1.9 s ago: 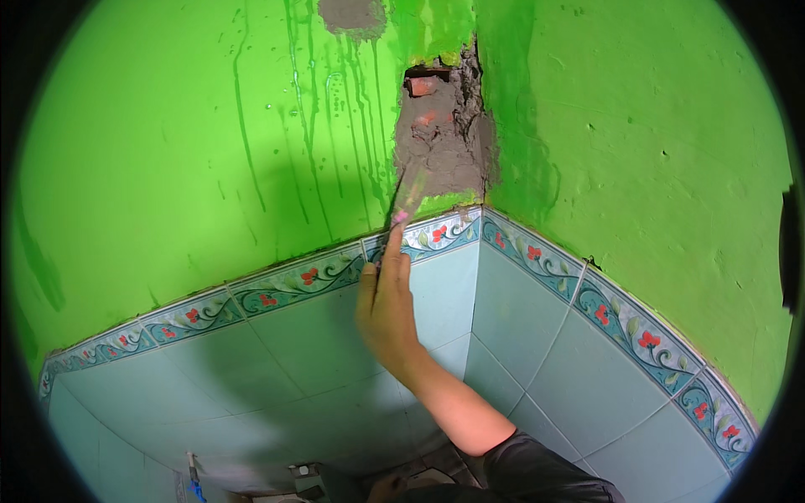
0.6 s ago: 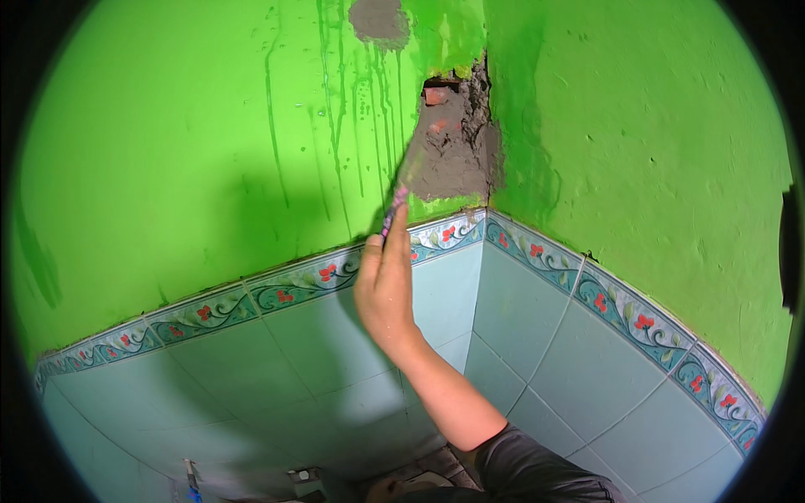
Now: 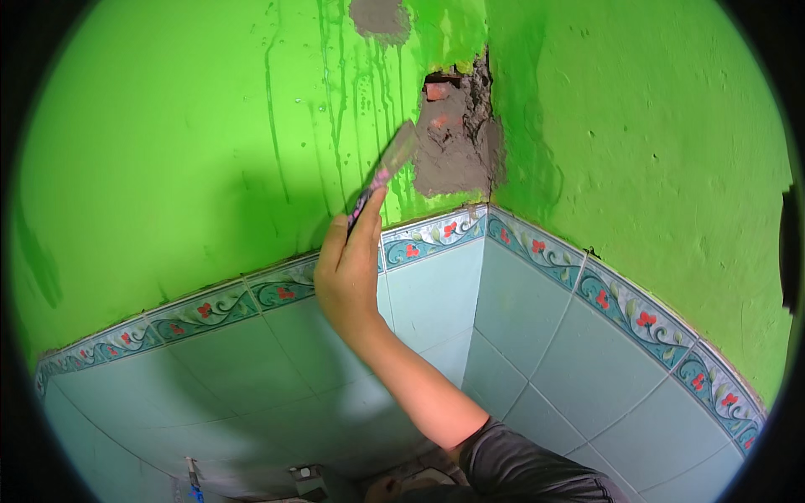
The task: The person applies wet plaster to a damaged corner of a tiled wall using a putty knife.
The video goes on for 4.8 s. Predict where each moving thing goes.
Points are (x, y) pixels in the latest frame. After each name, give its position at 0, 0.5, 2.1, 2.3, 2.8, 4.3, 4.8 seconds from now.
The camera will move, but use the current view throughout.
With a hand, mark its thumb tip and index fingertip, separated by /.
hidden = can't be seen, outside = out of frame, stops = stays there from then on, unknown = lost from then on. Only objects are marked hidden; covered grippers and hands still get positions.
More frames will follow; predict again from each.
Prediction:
putty knife with dark pink-speckled handle: (381, 177) (399, 205) (390, 214) (411, 234) (448, 201) (451, 231) (470, 247)
right hand: (343, 222)/(383, 190) (359, 238)/(403, 212) (352, 248)/(401, 220) (382, 273)/(420, 233) (465, 243)/(458, 210) (460, 276)/(462, 241) (467, 295)/(476, 264)

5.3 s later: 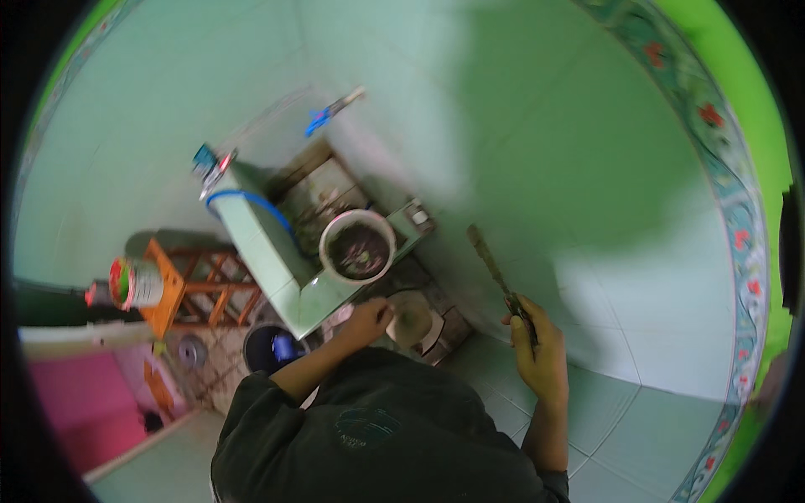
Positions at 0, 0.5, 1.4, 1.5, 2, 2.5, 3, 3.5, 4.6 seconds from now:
putty knife with dark pink-speckled handle: (507, 292) (375, 240) (368, 256) (370, 250) (362, 226) (357, 228) (352, 230) hidden (421, 246)
small white plaster bucket: (357, 248) (353, 245) (344, 237) (344, 238) (342, 241) (341, 240) (336, 238) (335, 235) (352, 244)
left hand: (394, 312)/(391, 310) (327, 257)/(322, 247) (327, 252)/(325, 243) (326, 253)/(323, 245) (330, 258)/(329, 249) (331, 259)/(327, 247) (331, 259)/(327, 247) (333, 259)/(328, 247) (293, 259)/(293, 250)
right hand: (514, 323)/(518, 299) (392, 253)/(387, 241) (373, 248)/(374, 246) (376, 247)/(377, 246) (370, 240)/(371, 236) (363, 253)/(365, 253) (359, 242)/(362, 241) (362, 255)/(365, 252) (449, 257)/(433, 252)

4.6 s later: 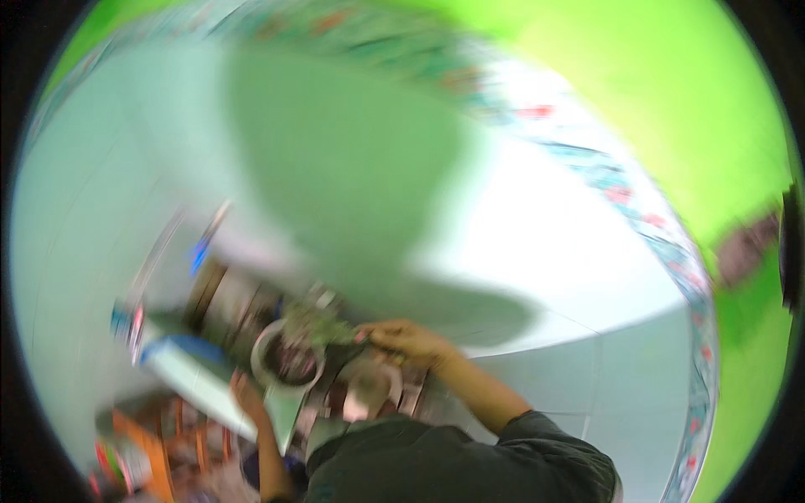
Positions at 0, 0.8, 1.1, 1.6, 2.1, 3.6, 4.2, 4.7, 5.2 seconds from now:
putty knife with dark pink-speckled handle: (346, 334) (724, 309) (734, 285) (738, 273) (737, 265) (731, 282) (736, 286) (733, 301) (731, 282)
left hand: (245, 380)/(240, 372) (420, 350)/(418, 343) (426, 354)/(424, 349) (427, 356)/(425, 351) (424, 357)/(418, 359) (431, 375)/(427, 368) (437, 376)/(432, 370) (440, 380)/(435, 373) (441, 382)/(436, 377)
right hand: (373, 334)/(358, 335) (717, 334)/(721, 315) (729, 304)/(735, 290) (719, 291)/(736, 281) (711, 290)/(732, 278) (705, 312)/(725, 297) (716, 315)/(730, 304) (709, 331)/(728, 317) (710, 308)/(725, 296)

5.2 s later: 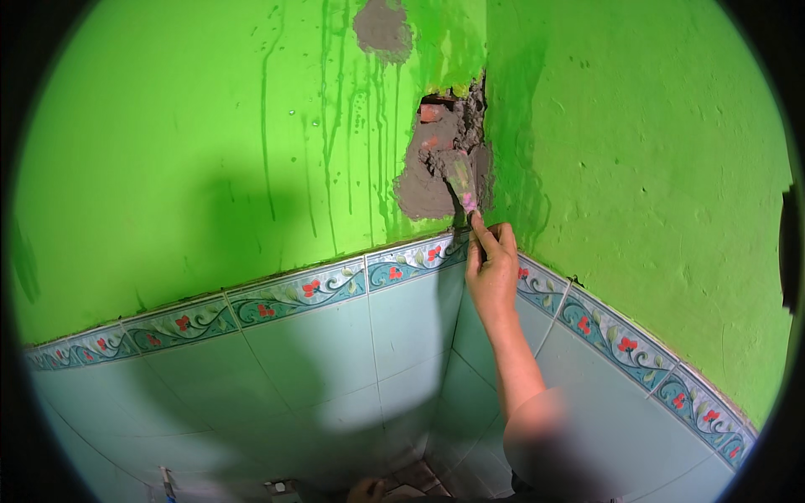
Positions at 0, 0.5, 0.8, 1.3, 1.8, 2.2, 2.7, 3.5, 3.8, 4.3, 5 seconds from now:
putty knife with dark pink-speckled handle: (469, 201) (481, 217) (483, 214) (477, 242) (319, 457) outside outside outside stops
left hand: (381, 483)/(382, 481) (382, 484)/(383, 481) (383, 485)/(382, 482) (376, 487)/(374, 485) outside outside outside outside outside outside outside
right hand: (476, 241)/(477, 216) (486, 261)/(487, 235) (490, 257)/(492, 233) (486, 284)/(487, 259) (338, 450)/(327, 447) outside outside outside outside outside outside

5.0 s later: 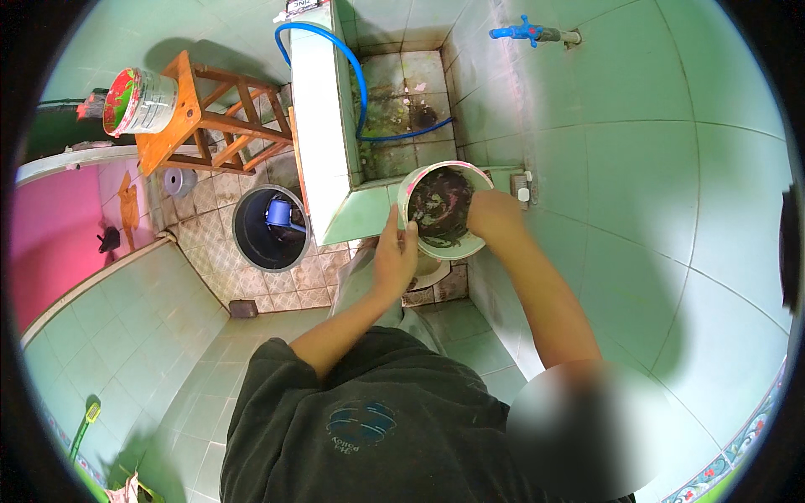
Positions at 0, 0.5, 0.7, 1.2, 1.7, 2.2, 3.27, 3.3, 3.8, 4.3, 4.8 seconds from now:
putty knife with dark pink-speckled handle: (474, 210) (471, 216) (469, 204) (461, 209) (454, 214) (524, 261) outside outside hidden hidden hidden
left hand: (413, 229)/(399, 207) (419, 226)/(411, 200) (419, 228)/(410, 203) (425, 235)/(413, 212) (422, 236)/(410, 212) (393, 208)/(388, 187) (550, 327)/(553, 313) (550, 328)/(552, 314) (540, 325)/(543, 310) (540, 334)/(542, 317) (536, 325)/(538, 310)
right hand: (476, 216)/(479, 212) (472, 216)/(480, 214) (470, 206)/(473, 205) (468, 229)/(472, 230) (454, 216)/(457, 216) (538, 284)/(527, 268) outside outside outside unknown

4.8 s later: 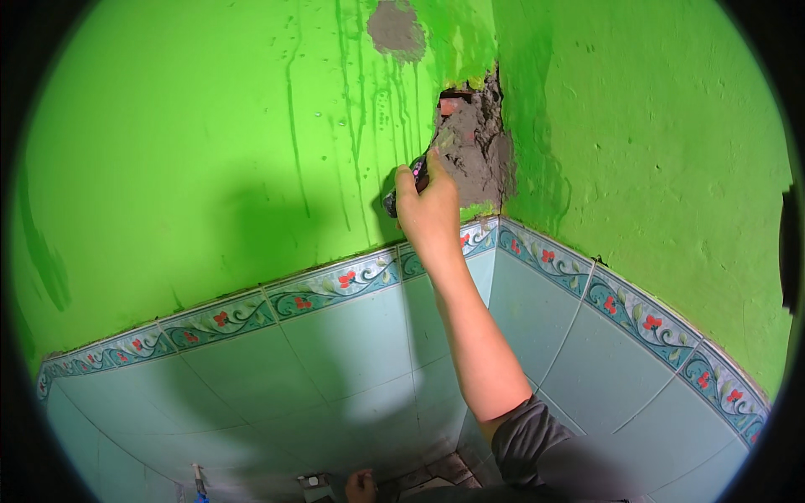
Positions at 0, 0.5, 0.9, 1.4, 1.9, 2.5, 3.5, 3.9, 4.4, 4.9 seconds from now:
putty knife with dark pink-speckled handle: (430, 153) (426, 152) (415, 161) (403, 180) (449, 213) (435, 153) (466, 192) (465, 169) (451, 170) (473, 197)
left hand: (369, 475)/(366, 469) (372, 473)/(366, 466) (378, 470)/(372, 467) (380, 473)/(375, 468) (379, 476)/(375, 471) (374, 481)/(370, 476) (380, 480)/(376, 475) (379, 481)/(374, 477) (382, 482)/(379, 477) (391, 481)/(389, 476)
right hand: (405, 172)/(431, 157) (399, 168)/(424, 155) (389, 178)/(418, 161) (374, 204)/(406, 180) (430, 235)/(448, 205) (438, 164)/(423, 166) (464, 211)/(447, 215) (462, 182)/(461, 168) (456, 185)/(451, 167) (482, 208)/(471, 189)

